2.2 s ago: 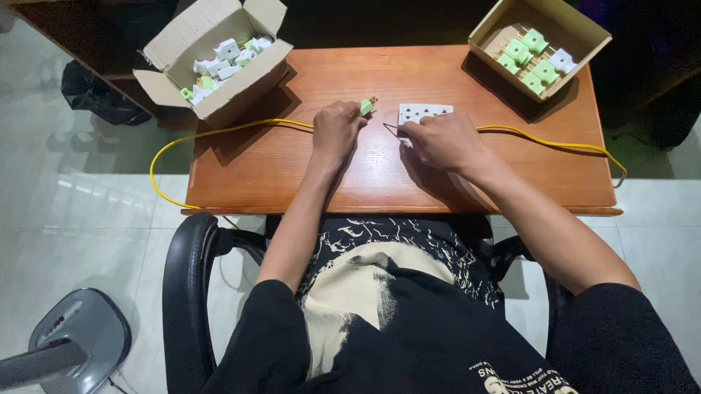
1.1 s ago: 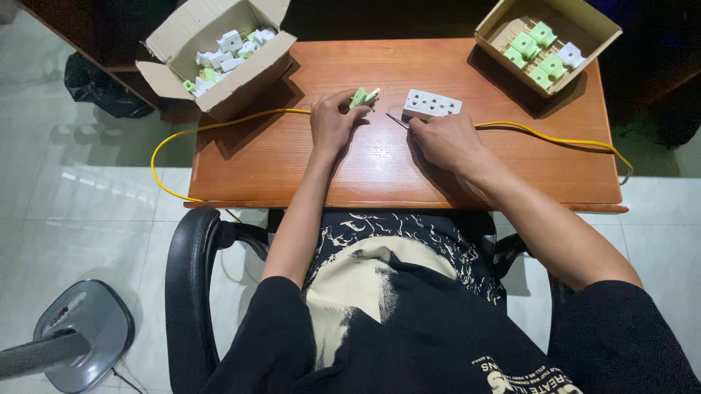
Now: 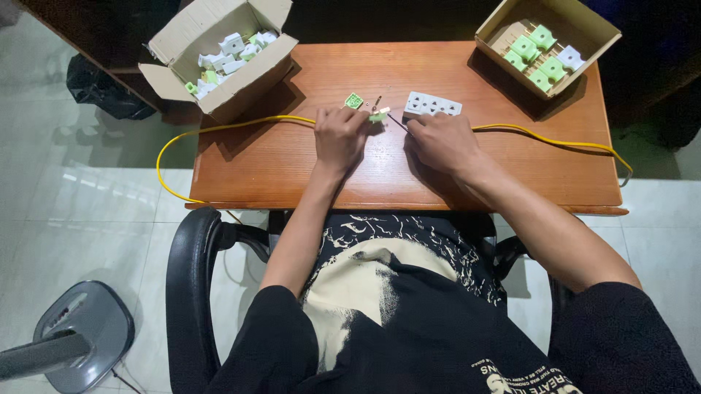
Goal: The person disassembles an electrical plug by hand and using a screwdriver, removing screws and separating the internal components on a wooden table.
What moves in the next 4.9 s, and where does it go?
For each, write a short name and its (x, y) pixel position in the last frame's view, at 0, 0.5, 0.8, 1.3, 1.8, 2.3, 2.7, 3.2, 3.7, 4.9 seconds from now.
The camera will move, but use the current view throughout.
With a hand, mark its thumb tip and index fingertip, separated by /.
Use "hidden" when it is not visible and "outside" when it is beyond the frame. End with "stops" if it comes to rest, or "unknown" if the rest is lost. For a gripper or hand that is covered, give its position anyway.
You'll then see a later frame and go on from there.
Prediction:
orange-handled screwdriver: (405, 127) (394, 121) (401, 126) (411, 134) (402, 145) (408, 110) (387, 120) (384, 123) stops
green plug casing half: (379, 115) (387, 139) (391, 150) stops
metal plug pin: (377, 103) (372, 117) (373, 116) (377, 115) (368, 108) (366, 110) (368, 112) (373, 117) stops
left hand: (368, 120)/(369, 116) (374, 137)/(375, 128) (383, 129)/(381, 124) (369, 123)/(374, 114) (359, 116)/(356, 109) (356, 112)/(355, 110) (356, 114)/(356, 113) (356, 116)/(355, 114) stops
right hand: (412, 137)/(415, 131) (397, 125)/(395, 125) (386, 123)/(388, 126) (418, 146)/(430, 127) (410, 154)/(418, 132) (422, 105)/(418, 101) (394, 120)/(391, 113) (387, 121)/(392, 118) (392, 125)/(381, 114) (389, 127)/(388, 121)

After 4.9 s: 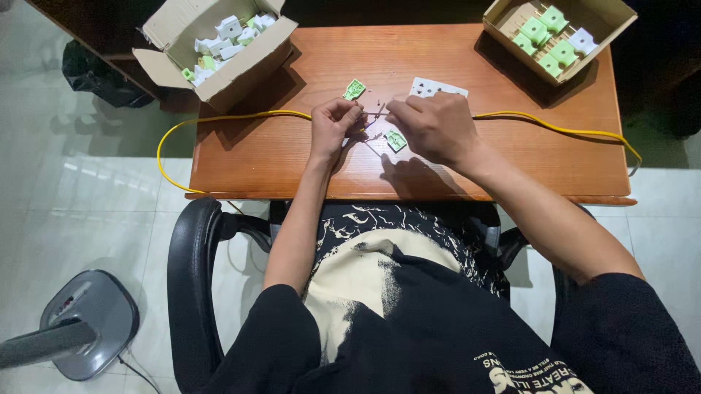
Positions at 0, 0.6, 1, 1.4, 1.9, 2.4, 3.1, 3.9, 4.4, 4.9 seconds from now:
orange-handled screwdriver: (388, 114) (386, 113) (389, 111) (395, 118) (406, 119) (399, 120) (393, 130) (401, 118) (417, 88) (410, 90)
metal plug pin: (380, 107) (380, 107) (381, 107) hidden hidden hidden hidden hidden (400, 119) (400, 119)
left hand: (362, 106)/(360, 104) (362, 106)/(359, 103) (364, 106)/(363, 102) (378, 118)/(380, 112) (375, 111)/(379, 99) (374, 130)/(371, 84) (376, 132)/(373, 82) (380, 127)/(383, 104) (378, 119)/(378, 116) (382, 124)/(379, 117)
right hand: (393, 114)/(392, 109) (393, 113)/(394, 110) (393, 112)/(389, 105) (399, 111)/(378, 103) (415, 110)/(414, 110) (390, 129)/(384, 112) (395, 127)/(388, 119) (397, 119)/(393, 112) (415, 88)/(405, 84) (395, 93)/(404, 92)

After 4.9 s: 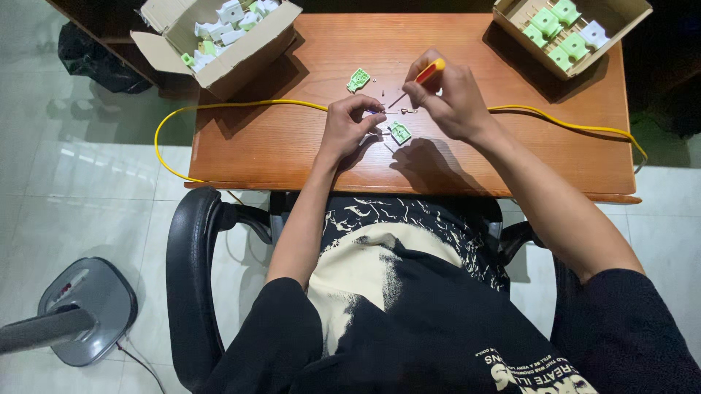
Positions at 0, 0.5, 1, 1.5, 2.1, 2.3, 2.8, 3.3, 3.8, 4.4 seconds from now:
orange-handled screwdriver: (417, 82) (409, 88) (420, 93) (408, 101) (412, 99) (409, 103) (406, 108) (406, 98) (406, 106) (410, 103)
right hand: (402, 84)/(411, 84) (393, 96)/(405, 95) (396, 100)/(419, 100) (404, 102)/(402, 94) (393, 112)/(402, 85) (416, 101)/(405, 94) (400, 99)/(412, 101) (420, 97)/(392, 76) (408, 100)/(391, 80) (409, 91)/(393, 79)

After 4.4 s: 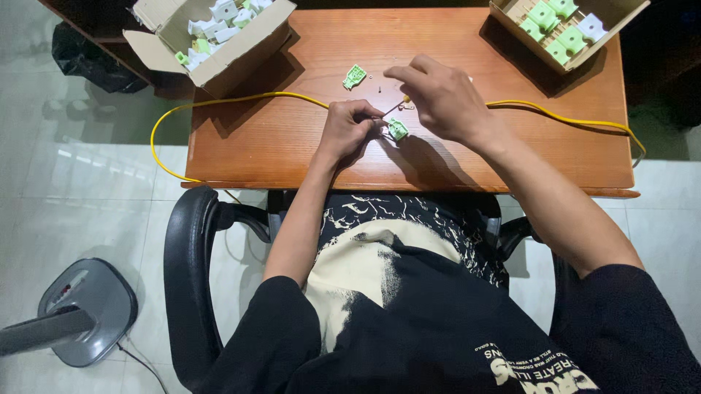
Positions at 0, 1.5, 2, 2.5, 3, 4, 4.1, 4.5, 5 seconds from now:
orange-handled screwdriver: (406, 100) hidden (425, 93) (421, 100) (404, 108) hidden hidden hidden (443, 70)
yellow cable: (231, 98) (231, 102) (226, 100) (223, 99) (231, 103) (209, 103) stops
metal plug pin: (383, 121) (387, 114) (396, 99) (413, 111) (413, 113) stops
left hand: (382, 121)/(383, 118) (386, 120)/(382, 102) (385, 106)/(378, 84) (347, 107)/(360, 89) (378, 113)/(380, 109) (336, 90)/(332, 79) (328, 78)/(322, 69) (331, 77)/(338, 74) (376, 96)/(378, 98)
right hand: (405, 87)/(389, 75) (406, 105)/(408, 117) (404, 101)/(404, 100) (423, 110)/(425, 110) (392, 114)/(386, 102) (408, 89)/(404, 82) (410, 83)/(411, 67) (422, 72)/(419, 53) (422, 80)/(427, 73)

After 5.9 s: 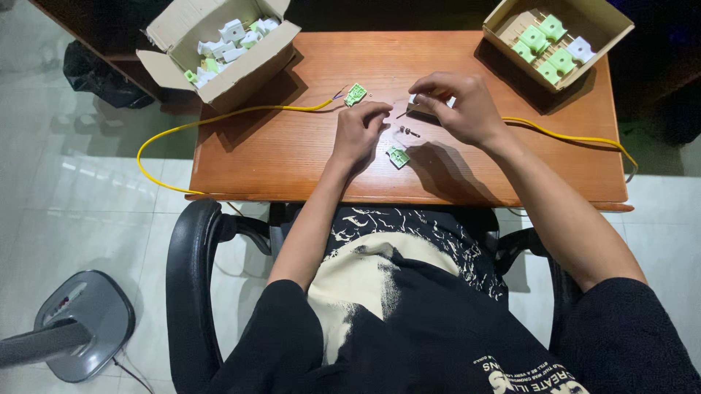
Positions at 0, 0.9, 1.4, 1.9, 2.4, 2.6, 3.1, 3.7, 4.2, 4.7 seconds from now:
orange-handled screwdriver: (427, 96) (440, 97) (444, 97) (430, 91) (431, 80) (431, 79) (430, 79) (423, 97) (428, 93) (431, 92)
green plug casing half: (398, 156) (392, 141) (395, 147) (393, 148) (395, 143) (393, 143) (387, 159) stops
metal plug pin: (388, 117) hidden hidden (399, 135) (402, 135) (401, 134) (401, 134) (389, 113) stops
left hand: (381, 116)/(393, 109) (392, 127)/(395, 128) (398, 136)/(395, 136) (396, 135)/(394, 131) (400, 132)/(397, 124) (398, 131)/(395, 122) (398, 132)/(400, 128) (390, 115)/(388, 110) (388, 111)/(383, 104) (387, 114)/(384, 110)
right hand: (415, 97)/(411, 93) (424, 95)/(419, 95) (424, 97)/(419, 94) (435, 101)/(417, 82) (424, 83)/(437, 80) (426, 82)/(438, 77) (425, 82)/(435, 77) (428, 95)/(429, 93) (422, 91)/(436, 88) (427, 78)/(445, 90)

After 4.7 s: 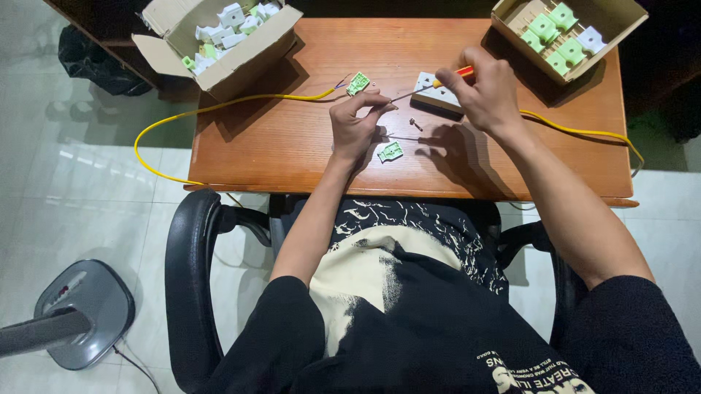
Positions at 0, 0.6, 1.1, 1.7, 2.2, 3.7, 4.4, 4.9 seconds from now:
metal plug pin: (415, 124) (415, 124) (415, 124) (415, 124) (415, 124) (397, 103) (396, 105) (392, 101)
right hand: (434, 68)/(451, 81) (437, 76)/(452, 73) (434, 86)/(454, 76) (433, 78)/(454, 94) (433, 94)/(447, 82) (430, 87)/(448, 85) (435, 84)/(447, 79) (435, 74)/(458, 92)

